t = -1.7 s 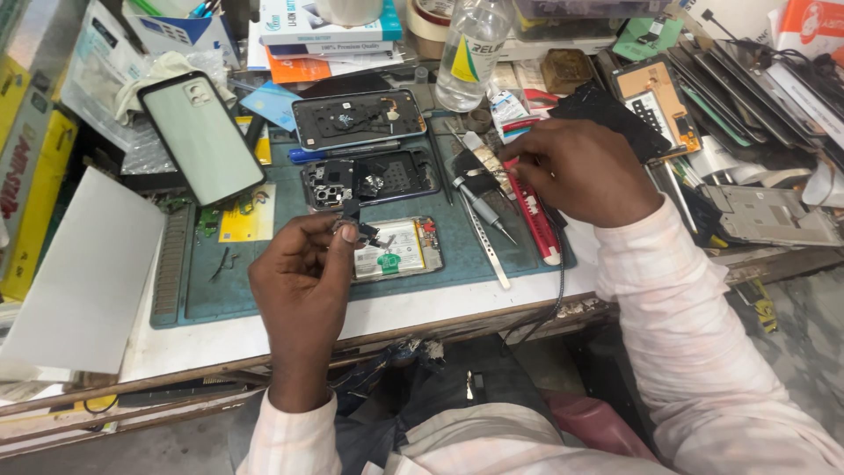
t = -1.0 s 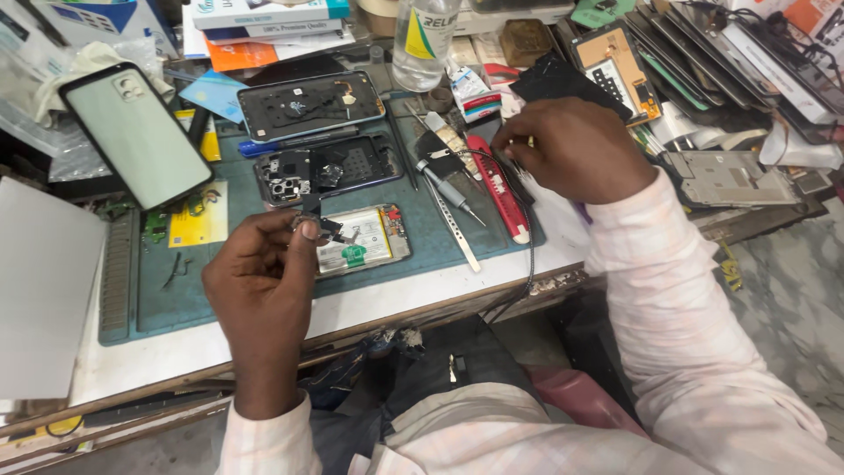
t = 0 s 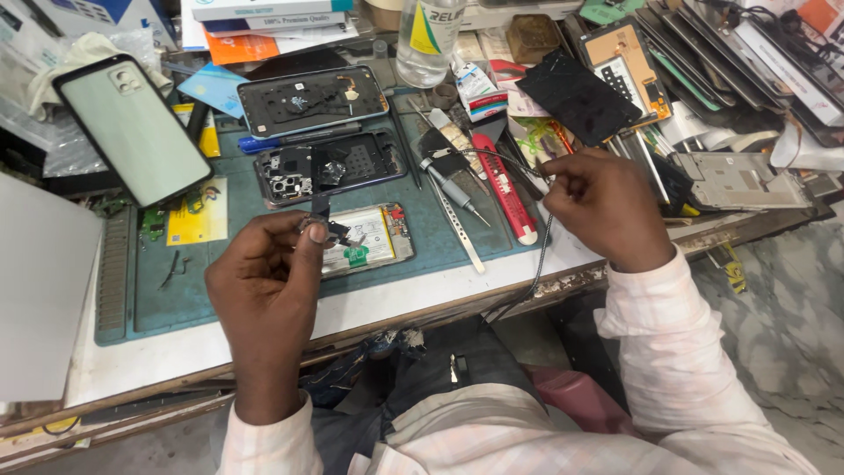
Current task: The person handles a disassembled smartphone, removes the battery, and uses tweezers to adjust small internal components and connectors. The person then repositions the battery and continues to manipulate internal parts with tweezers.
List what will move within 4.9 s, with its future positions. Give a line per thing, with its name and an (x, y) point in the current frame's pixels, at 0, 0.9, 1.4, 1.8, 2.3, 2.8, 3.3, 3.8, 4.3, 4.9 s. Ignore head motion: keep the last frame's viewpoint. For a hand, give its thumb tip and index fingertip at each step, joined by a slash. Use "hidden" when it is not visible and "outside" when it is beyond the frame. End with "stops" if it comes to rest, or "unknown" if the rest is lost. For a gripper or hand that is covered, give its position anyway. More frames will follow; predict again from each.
black braided cable with metal tip: (547, 231) (506, 220) (497, 225) (423, 247) (426, 248) (421, 272) stops
left hand: (319, 228)/(314, 221) (323, 233)/(318, 222) (319, 229)/(317, 222) (298, 211)/(301, 218) (321, 214)/(312, 194) (335, 222)/(326, 201) stops
right hand: (557, 188)/(551, 167) (509, 144)/(494, 132) (478, 135)/(477, 126) (375, 187)/(363, 179) (388, 211)/(374, 198) (381, 232)/(362, 224) (379, 240)/(362, 228) stops

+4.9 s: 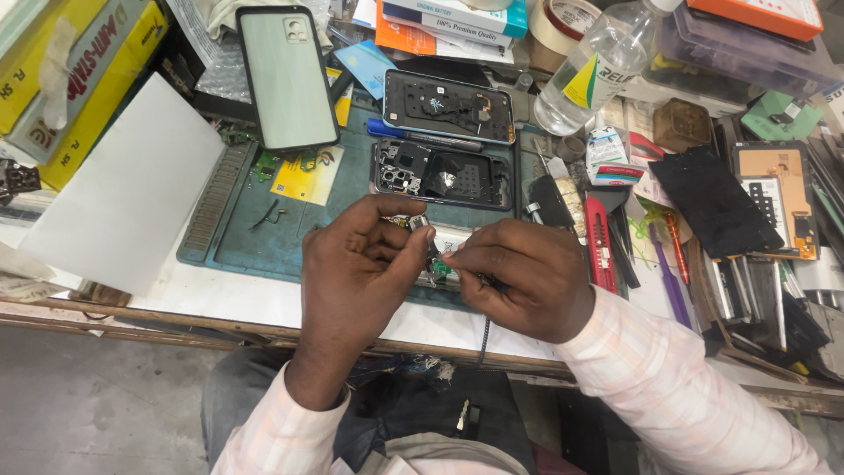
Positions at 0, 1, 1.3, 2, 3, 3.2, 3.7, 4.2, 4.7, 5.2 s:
small phone circuit board with black flex cable: (426, 236) (427, 236) (427, 234) (428, 235) (435, 226) (441, 232) (438, 224) (451, 212) stops
black braided cable with metal tip: (487, 326) (488, 326) (490, 327) (491, 325) (491, 295) (491, 288) (479, 286) (491, 274) (491, 275) (500, 278)
left hand: (428, 233)/(423, 207) (428, 233)/(423, 207) (428, 233)/(423, 207) (429, 230)/(424, 206) (431, 246)/(433, 194) (435, 253)/(440, 196) (422, 237)/(423, 182) (441, 240)/(437, 210) (422, 224)/(426, 214) (425, 227)/(427, 218)
right hand: (460, 274)/(453, 259) (463, 274)/(455, 256) (465, 272)/(455, 254) (466, 274)/(455, 256) (473, 244)/(464, 227) (471, 235)/(458, 208) (462, 239)/(459, 237) (479, 223)/(470, 218) (480, 223)/(473, 222) (483, 218)/(477, 222)

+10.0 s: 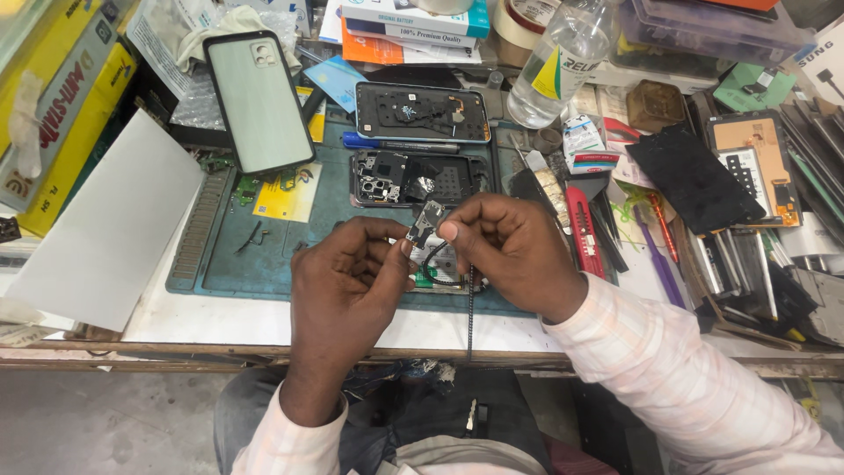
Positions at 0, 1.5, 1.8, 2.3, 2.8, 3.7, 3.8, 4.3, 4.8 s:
left hand: (406, 246)/(406, 235) (407, 245)/(410, 234) (409, 245)/(410, 234) (409, 246)/(409, 235) (409, 245)/(409, 234) (409, 246)/(412, 234) (411, 246)/(411, 235) (408, 246)/(408, 235) (428, 262)/(419, 231)

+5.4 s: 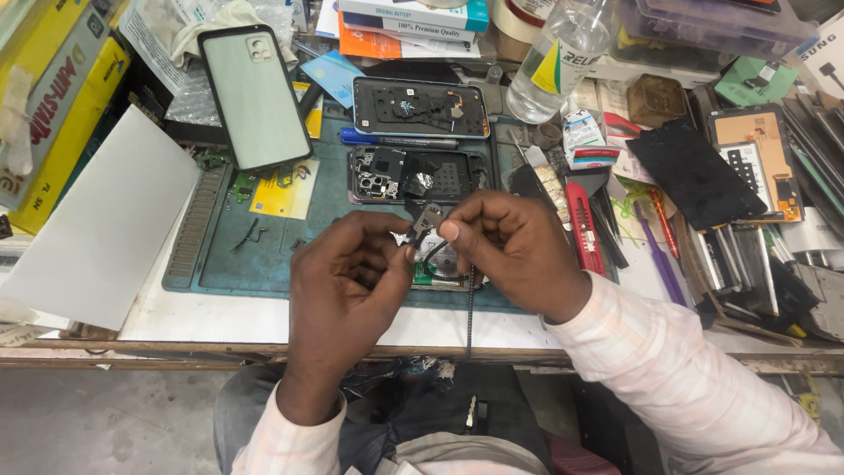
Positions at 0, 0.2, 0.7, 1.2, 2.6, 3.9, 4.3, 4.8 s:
left hand: (410, 252)/(406, 227) (408, 248)/(403, 227) (406, 250)/(404, 226) (406, 251)/(403, 227) (408, 252)/(405, 227) (405, 242)/(408, 212) (408, 248)/(416, 206) (427, 266)/(423, 217)
right hand: (450, 234)/(449, 237) (447, 237)/(447, 243) (451, 232)/(447, 235) (448, 237)/(445, 240) (446, 239)/(445, 246) (455, 222)/(445, 220) (463, 225)/(452, 218) (455, 232)/(444, 227)

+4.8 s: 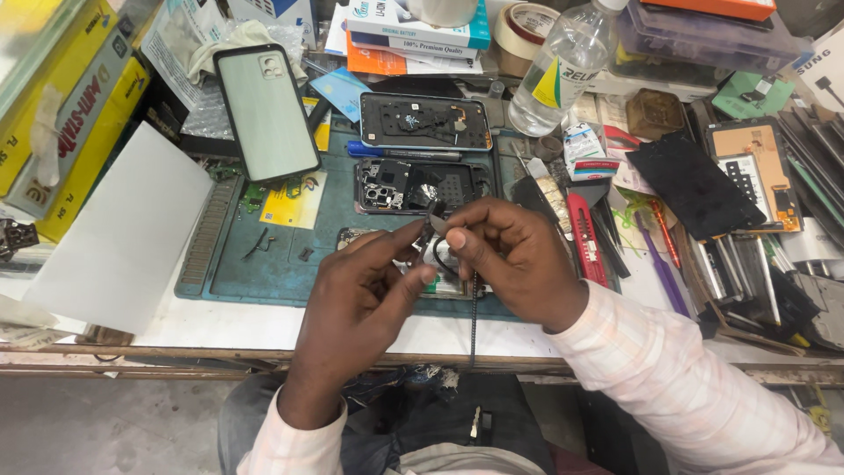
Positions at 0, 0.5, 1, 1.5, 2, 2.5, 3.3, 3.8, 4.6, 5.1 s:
small phone circuit board with black flex cable: (427, 232) (422, 230) (399, 222) (408, 226) (410, 230) (415, 231) (413, 235) (409, 232) (418, 237) (418, 237)
left hand: (428, 274)/(424, 226) (413, 259)/(420, 230) (383, 240)/(397, 222) (393, 248)/(406, 228) (395, 250)/(405, 229) (399, 252)/(410, 232) (399, 250)/(411, 233) (392, 246)/(404, 231) (403, 254)/(416, 231) (403, 255)/(416, 231)

